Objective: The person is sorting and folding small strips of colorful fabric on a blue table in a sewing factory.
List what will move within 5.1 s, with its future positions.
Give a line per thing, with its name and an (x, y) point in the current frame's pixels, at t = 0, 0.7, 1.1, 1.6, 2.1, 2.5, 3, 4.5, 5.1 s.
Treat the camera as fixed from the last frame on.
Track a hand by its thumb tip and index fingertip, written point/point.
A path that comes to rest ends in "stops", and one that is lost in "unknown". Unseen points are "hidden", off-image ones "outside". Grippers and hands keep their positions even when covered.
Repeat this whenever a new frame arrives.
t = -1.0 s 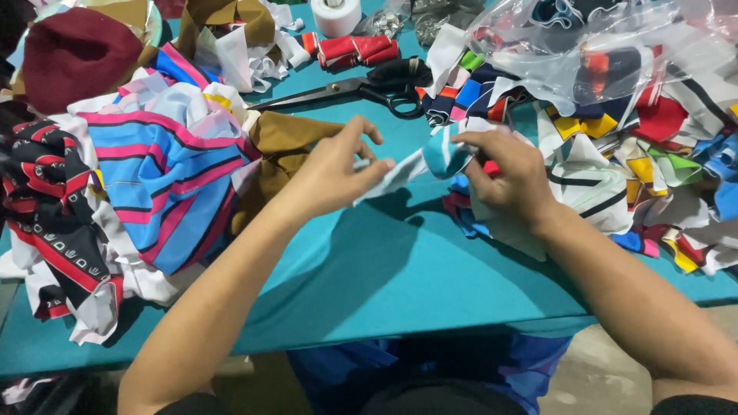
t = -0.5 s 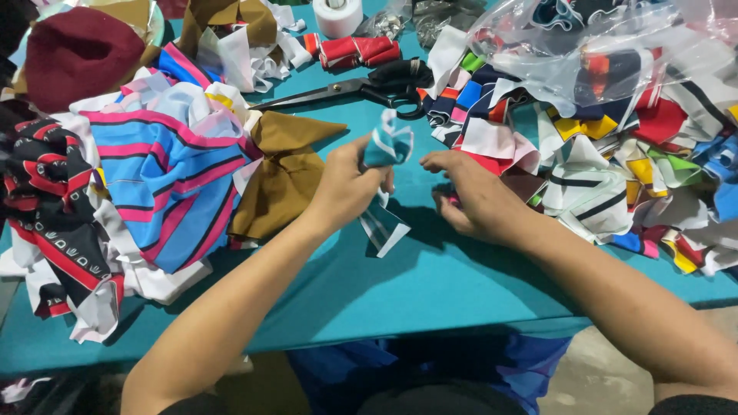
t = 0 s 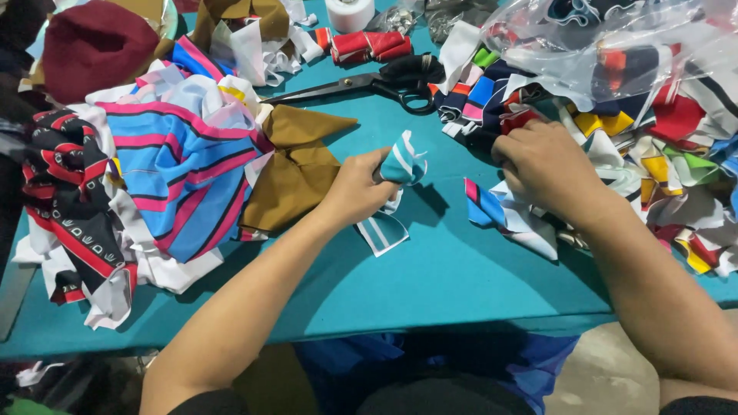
teal and white striped fabric strip: (398, 175) (404, 186) (412, 151) (422, 170) (427, 140) (403, 179) (444, 162) (408, 185) (420, 170)
left hand: (392, 175)/(402, 183) (411, 187)/(410, 179) (402, 158)/(405, 149) (414, 184)/(409, 168) (374, 138)/(380, 130) (359, 141)/(360, 157) (416, 210)/(405, 213) (404, 158)/(411, 153) (424, 172)/(420, 179)
right hand: (505, 169)/(499, 157) (433, 177)/(415, 154) (465, 144)/(446, 137) (466, 161)/(460, 172) (488, 132)/(478, 113) (426, 208)/(409, 199) (481, 133)/(464, 109) (433, 156)/(448, 145) (427, 180)/(416, 168)

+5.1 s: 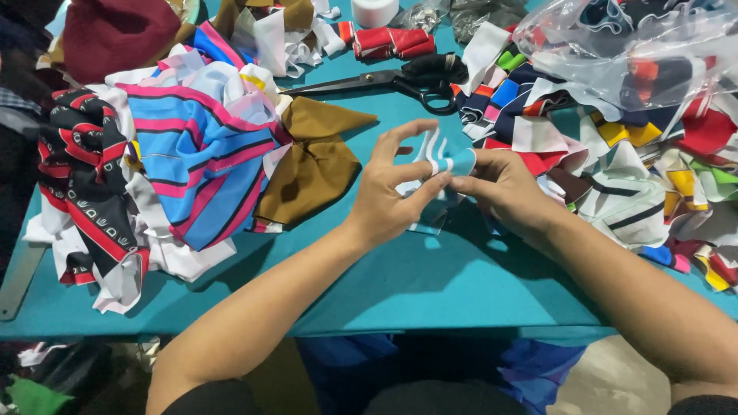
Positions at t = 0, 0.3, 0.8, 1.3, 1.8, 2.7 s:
teal and white striped fabric strip: (442, 171) (444, 172) (438, 179) (438, 184) (479, 135) (421, 196)
left hand: (448, 173)/(442, 180) (448, 176)/(430, 154) (439, 167)/(435, 172) (432, 145)/(436, 145) (494, 83)/(499, 77) (387, 180)/(385, 154)
right hand: (448, 182)/(437, 169) (468, 156)/(453, 156) (441, 191)/(430, 163) (441, 189)/(442, 139) (461, 164)/(456, 170) (446, 194)/(443, 198)

